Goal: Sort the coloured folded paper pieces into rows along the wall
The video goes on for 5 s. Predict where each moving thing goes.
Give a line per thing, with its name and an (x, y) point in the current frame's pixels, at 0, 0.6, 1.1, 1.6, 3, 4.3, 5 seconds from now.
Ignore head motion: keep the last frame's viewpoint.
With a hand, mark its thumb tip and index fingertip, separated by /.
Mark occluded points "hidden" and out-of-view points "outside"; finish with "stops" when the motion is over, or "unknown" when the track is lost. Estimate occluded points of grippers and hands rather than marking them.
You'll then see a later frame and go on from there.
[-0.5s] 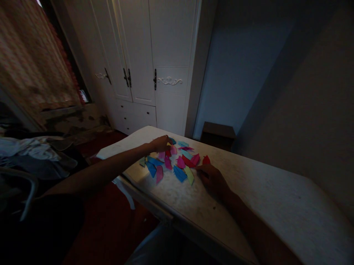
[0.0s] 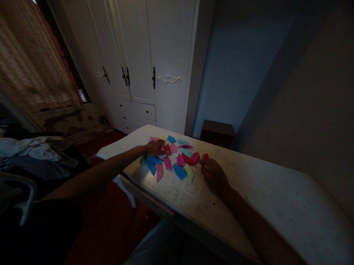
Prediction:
red paper boat: (206, 158) (207, 158) (203, 161) (204, 158) (201, 169) (212, 170) (199, 170)
left hand: (168, 154)/(166, 145) (159, 141)/(158, 143) (180, 150)/(184, 145) (189, 157)/(189, 156) (162, 172)/(165, 159) (190, 186)/(194, 180) (174, 177)/(174, 165)
right hand: (203, 167)/(197, 163) (205, 164)/(203, 160) (205, 165)/(203, 157) (199, 169)/(194, 165) (201, 173)/(200, 166) (212, 174)/(210, 160) (202, 176)/(199, 168)

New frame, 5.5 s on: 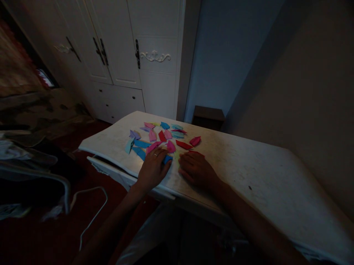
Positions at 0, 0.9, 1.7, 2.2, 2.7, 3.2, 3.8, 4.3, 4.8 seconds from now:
light green paper boat: (176, 158) (180, 159) (195, 157) (273, 149) hidden hidden (274, 146) (283, 150) (283, 150)
left hand: (170, 161)/(170, 152) (174, 163)/(173, 155) (172, 163)/(172, 155) (219, 171)/(222, 164) (245, 169)/(251, 169) (244, 174)/(252, 177) (244, 176)/(249, 180) (241, 179)/(245, 181) (168, 142)/(171, 143)
right hand: (180, 171)/(178, 162) (187, 169)/(182, 160) (205, 159)/(199, 157) (283, 149)/(276, 150) unknown

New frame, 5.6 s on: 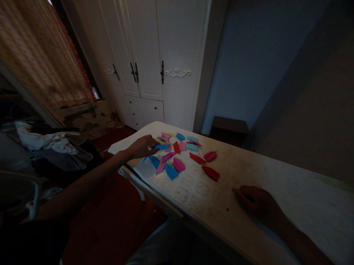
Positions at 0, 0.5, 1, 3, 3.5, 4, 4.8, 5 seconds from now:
blue paper boat: (162, 147) (222, 145) (290, 168) (281, 163) (288, 166) (296, 169) stops
left hand: (158, 150)/(162, 147) (222, 150)/(224, 145) (287, 168)/(287, 167) (328, 180)/(327, 180) (330, 175)/(332, 166) (281, 168)/(280, 168) (199, 196)/(183, 198) (196, 194)/(181, 197)
right hand: (233, 190)/(244, 203) (234, 189)/(240, 201) (229, 185)/(232, 192) (232, 182)/(229, 170) (230, 183)/(227, 175) (238, 177)/(240, 188) (237, 178)/(245, 192) (220, 164)/(227, 177)

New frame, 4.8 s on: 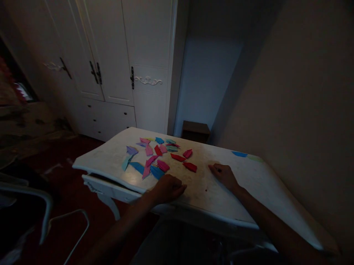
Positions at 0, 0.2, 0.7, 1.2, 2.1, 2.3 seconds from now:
left hand: (185, 186)/(173, 193) (182, 186)/(171, 192) (178, 177)/(167, 187) (177, 172)/(169, 184) (178, 175)/(168, 185) (177, 175)/(167, 184)
right hand: (209, 166)/(215, 175) (196, 158)/(202, 167) (158, 153)/(158, 151) (158, 155)/(161, 154) (161, 157)/(157, 154) (165, 153)/(160, 149)

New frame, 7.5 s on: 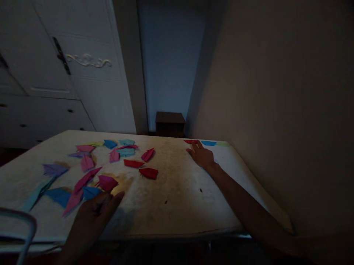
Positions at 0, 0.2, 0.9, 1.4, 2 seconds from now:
blue paper boat: (59, 196) (59, 196) (59, 196) (67, 199) (47, 182)
left hand: (120, 196)/(105, 214) (120, 196)/(104, 216) (50, 200)/(47, 200) (49, 205)/(66, 196) (32, 186)/(42, 189)
right hand: (188, 149)/(192, 143) (188, 151)/(190, 147) (172, 172)/(180, 181) (170, 180)/(178, 186) (169, 182)/(176, 186)

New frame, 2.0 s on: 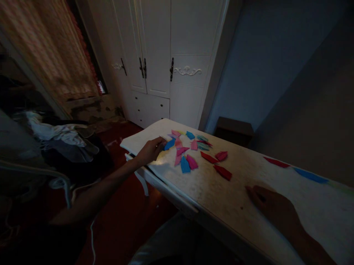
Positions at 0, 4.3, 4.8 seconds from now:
blue paper boat: (169, 145) (352, 199) (352, 199)
left hand: (166, 144)/(167, 147) outside (297, 205)/(283, 199)

